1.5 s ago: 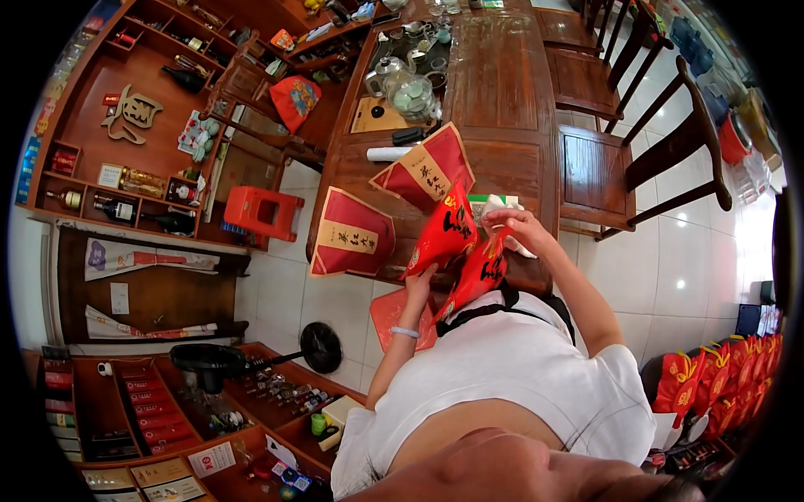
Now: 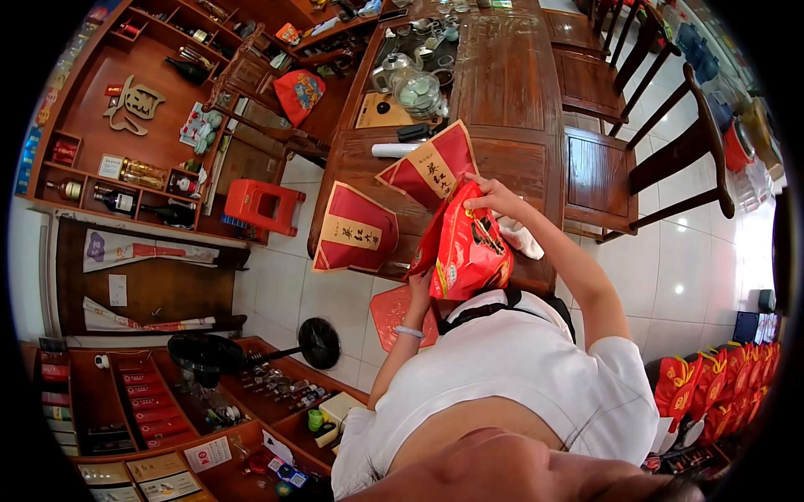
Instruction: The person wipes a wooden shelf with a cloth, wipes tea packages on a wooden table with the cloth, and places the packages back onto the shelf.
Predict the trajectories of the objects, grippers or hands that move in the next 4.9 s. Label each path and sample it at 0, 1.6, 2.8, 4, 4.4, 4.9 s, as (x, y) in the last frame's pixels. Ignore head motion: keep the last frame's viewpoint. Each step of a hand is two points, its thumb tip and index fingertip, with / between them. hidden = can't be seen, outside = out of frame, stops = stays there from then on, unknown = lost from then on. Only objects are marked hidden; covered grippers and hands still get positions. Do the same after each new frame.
glossy red tea pouch: (432, 238) (448, 234) (449, 236) (451, 236) stops
glossy red tea pouch: (469, 247) (483, 252) (485, 255) (485, 255) (484, 264) (487, 262)
right hand: (467, 205)/(465, 200) (488, 212)/(485, 213) (493, 216)/(489, 218) (494, 217)/(490, 219) stops

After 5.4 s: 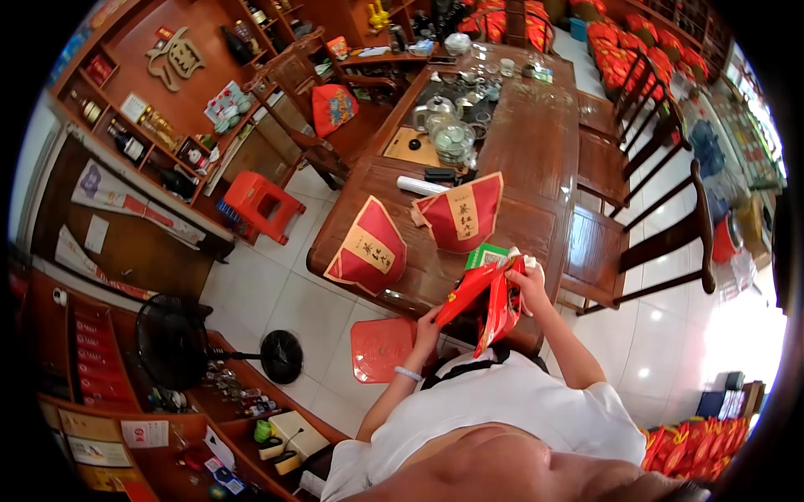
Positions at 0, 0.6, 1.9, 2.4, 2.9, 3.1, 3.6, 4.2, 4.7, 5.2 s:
glossy red tea pouch: (469, 291) (414, 339) outside hidden hidden hidden hidden hidden hidden hidden
glossy red tea pouch: (499, 310) (415, 375) outside hidden hidden hidden hidden hidden hidden hidden
left hand: (445, 317)/(447, 305) (413, 363)/(418, 358) outside unknown
right hand: (508, 272)/(505, 273) (432, 318)/(430, 315) outside unknown

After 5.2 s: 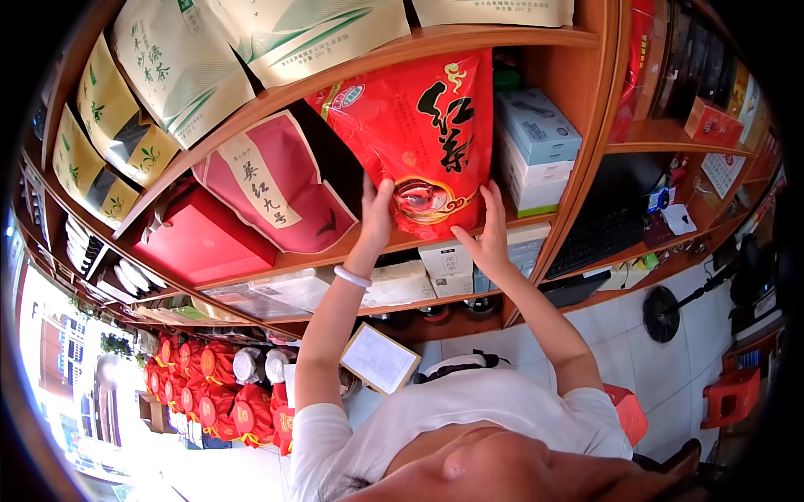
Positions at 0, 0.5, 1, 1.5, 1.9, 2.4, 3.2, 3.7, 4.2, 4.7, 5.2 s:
glossy red tea pouch: (417, 142) (430, 136) (425, 135) (425, 130) (438, 146) (442, 133) stops
maroon and tan paper tea pouch: outside outside outside outside outside outside outside (657, 466) (445, 369) (330, 294) (283, 297)
left hand: (385, 177)/(378, 162) (385, 167)/(401, 162) (398, 162)/(402, 156) (392, 155)/(398, 150) (382, 166)/(401, 161) (433, 208)/(421, 195) (396, 276)/(393, 266) (469, 333)/(468, 323) (406, 384)/(400, 347) (289, 345)/(299, 338) (262, 344)/(272, 336)
right hand: (460, 226)/(485, 187) (463, 225)/(484, 188) (468, 223)/(489, 188) (472, 222)/(488, 193) (517, 327)/(525, 318) (572, 495)/(574, 497) unknown

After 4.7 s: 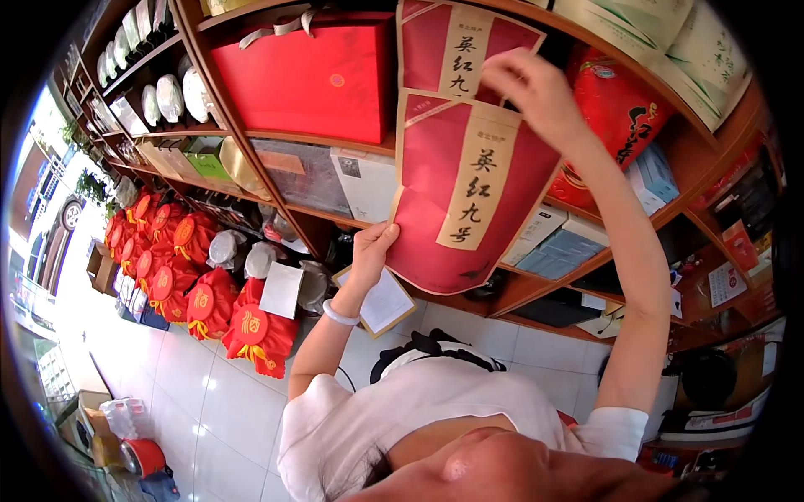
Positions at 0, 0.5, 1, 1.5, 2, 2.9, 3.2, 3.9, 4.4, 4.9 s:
maroon and tan paper tea pouch: (467, 195) (398, 176) (395, 193) (422, 157) (462, 95) (459, 78) (461, 76) (464, 73) (456, 68) (456, 68)
maroon and tan paper tea pouch: (462, 53) (463, 65) (486, 69) (487, 45) hidden hidden hidden hidden hidden hidden
left hand: (395, 226)/(406, 224) (345, 214)/(359, 212) (340, 231)/(352, 228) (358, 194)/(372, 193) (402, 117)/(417, 121) (440, 131)/(417, 94) (440, 127)/(418, 94) (437, 118)/(416, 92) (505, 152)/(490, 126) (555, 199)/(543, 174)
right hand: (496, 80)/(498, 74) (500, 80)/(502, 88) (525, 79)/(519, 84) (523, 72)/(518, 77) (536, 112)/(526, 109) (481, 137)/(507, 117) (470, 133)/(492, 110) (492, 159)/(509, 143) (510, 425)/(510, 430) outside

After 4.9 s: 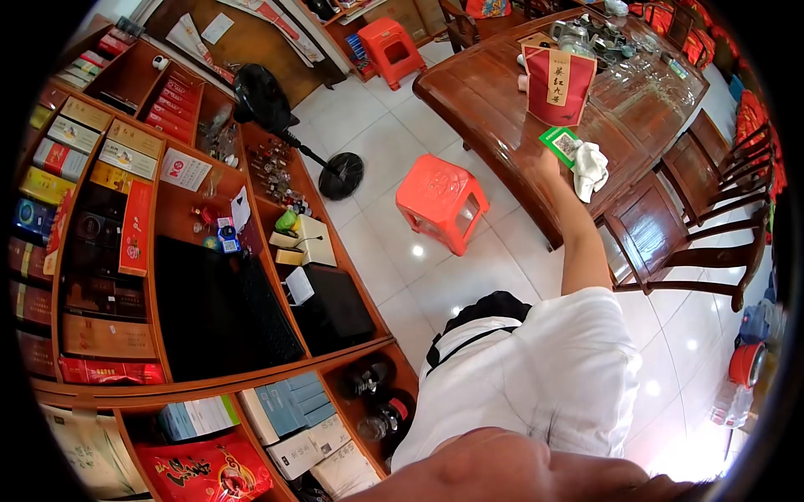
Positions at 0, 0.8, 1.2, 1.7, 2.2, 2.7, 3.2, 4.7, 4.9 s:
maroon and tan paper tea pouch: (558, 85) hidden hidden (268, 417) outside stops
left hand: (271, 478)/(266, 487) outside outside outside outside outside outside outside outside
right hand: (530, 157)/(541, 150) (492, 79)/(491, 70) (420, 106)/(421, 100) (223, 385)/(224, 378) outside outside outside (239, 480)/(223, 461) (237, 476)/(218, 451)

